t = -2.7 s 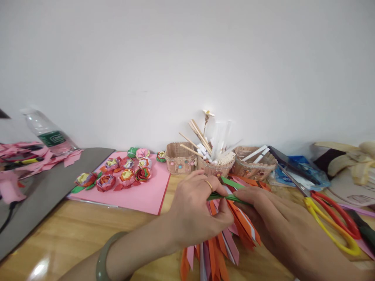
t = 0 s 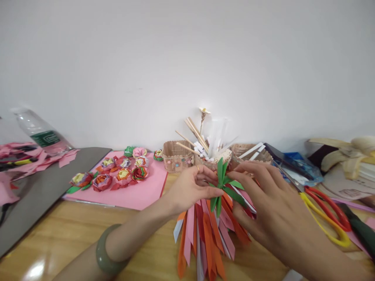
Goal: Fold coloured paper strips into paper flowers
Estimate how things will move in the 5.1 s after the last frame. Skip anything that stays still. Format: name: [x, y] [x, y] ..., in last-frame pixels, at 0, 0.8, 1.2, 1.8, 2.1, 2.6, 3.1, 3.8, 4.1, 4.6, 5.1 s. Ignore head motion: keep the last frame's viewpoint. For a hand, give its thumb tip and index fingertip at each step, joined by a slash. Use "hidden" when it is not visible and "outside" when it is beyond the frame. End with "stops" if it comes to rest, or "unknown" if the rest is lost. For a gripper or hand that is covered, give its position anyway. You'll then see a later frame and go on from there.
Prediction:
green and red folded paper flower: [223, 188] [222, 191] [223, 191] [225, 189] [227, 190] [228, 192] [229, 183] [226, 182] [227, 196] [228, 196] [230, 188]
left hand: [230, 196]/[217, 180] [230, 219]/[237, 169] [217, 206]/[227, 177] [217, 183]/[221, 184] [221, 187]/[223, 184] [216, 188]/[225, 196] [222, 185]/[220, 180] [212, 183]/[212, 178] [213, 167]/[215, 178] [230, 197]/[228, 178] [224, 188]/[228, 189]
right hand: [233, 194]/[226, 177] [237, 197]/[231, 202] [240, 192]/[228, 196] [230, 191]/[227, 192] [235, 192]/[229, 198] [242, 196]/[230, 198] [242, 190]/[232, 188] [243, 188]/[230, 180] [232, 191]/[224, 186] [235, 193]/[224, 190] [240, 194]/[228, 185]

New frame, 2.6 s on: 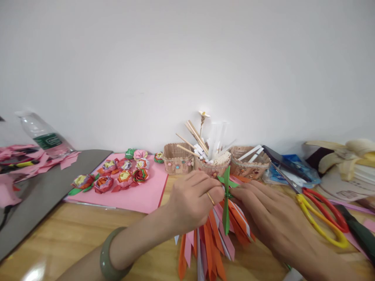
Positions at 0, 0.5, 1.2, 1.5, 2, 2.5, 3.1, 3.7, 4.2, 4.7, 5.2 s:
green and red folded paper flower: [227, 193] [228, 184] [225, 184] [226, 198] [227, 197] [229, 189] [230, 189] [230, 193] [231, 190] [230, 191] [232, 202]
left hand: [216, 189]/[224, 197] [221, 186]/[220, 181] [212, 184]/[211, 180] [213, 169]/[214, 180] [229, 198]/[227, 180] [223, 189]/[227, 190] [224, 188]/[230, 189] [226, 191]/[230, 196] [220, 193]/[232, 206] [224, 203]/[230, 211] [228, 218]/[232, 218]
right hand: [241, 197]/[229, 200] [241, 191]/[231, 190] [241, 189]/[229, 182] [231, 192]/[224, 188] [234, 194]/[223, 191] [238, 195]/[227, 187] [242, 194]/[231, 191] [238, 196]/[234, 198] [244, 202]/[235, 205] [250, 205]/[239, 212] [249, 216]/[241, 226]

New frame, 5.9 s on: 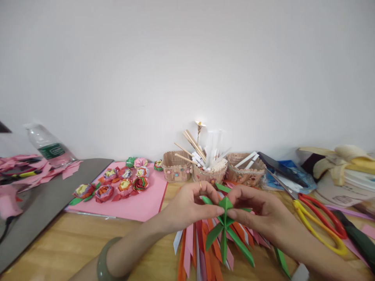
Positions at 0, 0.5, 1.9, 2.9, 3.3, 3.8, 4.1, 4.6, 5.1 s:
green and red folded paper flower: [226, 222] [225, 222] [223, 229] [221, 209] [221, 199] [221, 202] [222, 193] [218, 193] [217, 190]
left hand: [229, 214]/[217, 204] [230, 216]/[220, 204] [224, 207]/[220, 206] [215, 200]/[217, 203] [213, 197]/[219, 198] [213, 191]/[219, 185] [214, 189]/[218, 188] [216, 194]/[220, 196] [209, 188]/[215, 190]
right hand: [223, 209]/[229, 212] [222, 210]/[227, 212] [223, 206]/[228, 219] [229, 202]/[224, 208] [230, 200]/[225, 206] [229, 198]/[226, 206] [234, 195]/[232, 190] [230, 197]/[226, 192] [235, 195]/[226, 198]

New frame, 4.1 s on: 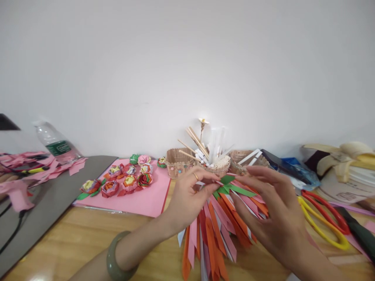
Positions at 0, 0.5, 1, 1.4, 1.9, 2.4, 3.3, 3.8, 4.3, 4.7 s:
left hand: [218, 185]/[222, 183] [220, 189]/[225, 191] [213, 183]/[219, 185] [211, 183]/[218, 186] [213, 187]/[224, 192] [212, 188]/[222, 190] [225, 193]/[219, 185] [223, 192]/[221, 188] [222, 191]/[223, 192] [224, 193]/[224, 195]
right hand: [238, 190]/[236, 185] [234, 192]/[230, 187] [239, 190]/[230, 193] [237, 190]/[230, 191] [234, 189]/[231, 180] [237, 194]/[230, 195] [231, 192]/[225, 184] [232, 194]/[228, 194] [232, 193]/[231, 192] [233, 192]/[240, 201]

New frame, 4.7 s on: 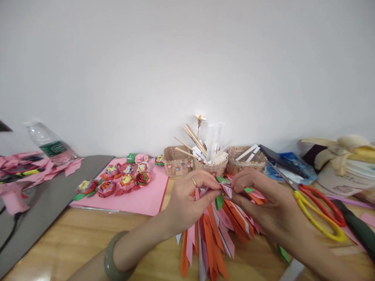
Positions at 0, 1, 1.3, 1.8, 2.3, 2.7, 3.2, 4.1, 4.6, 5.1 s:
green and red folded paper flower: [224, 191] [225, 206] [227, 209] [227, 210] [225, 206] [226, 198] [225, 198] [223, 189] [223, 193] [223, 193]
left hand: [221, 190]/[221, 192] [228, 202]/[226, 199] [228, 207]/[219, 201] [231, 202]/[222, 195] [218, 192]/[225, 200] [222, 194]/[220, 191] [219, 194]/[219, 198] [213, 181]/[219, 184] [214, 182]/[223, 188] [215, 181]/[218, 187]
right hand: [230, 188]/[237, 198] [228, 200]/[235, 204] [227, 201]/[232, 205] [229, 197]/[232, 204] [235, 193]/[227, 199] [232, 190]/[229, 197] [234, 194]/[233, 203] [236, 189]/[232, 191] [225, 193]/[235, 211] [229, 194]/[242, 209]

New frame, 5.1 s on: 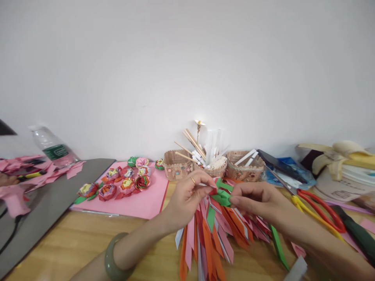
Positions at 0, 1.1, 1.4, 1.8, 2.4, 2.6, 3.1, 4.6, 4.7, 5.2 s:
green and red folded paper flower: [221, 197] [211, 199] [218, 201] [219, 199] [218, 206] [219, 201] [220, 206] [224, 213] [223, 211] [220, 202]
left hand: [213, 185]/[216, 190] [207, 189]/[201, 191] [213, 202]/[217, 199] [211, 193]/[218, 195] [209, 192]/[207, 193] [208, 194]/[217, 188] [215, 201]/[215, 199] [223, 210]/[218, 205] [224, 207]/[219, 203] [214, 182]/[215, 194]
right hand: [226, 197]/[240, 212] [224, 190]/[221, 193] [230, 188]/[228, 193] [239, 193]/[235, 188] [230, 204]/[223, 206] [230, 201]/[225, 203] [228, 202]/[225, 209] [228, 211]/[228, 217] [231, 209]/[228, 215] [232, 200]/[226, 210]

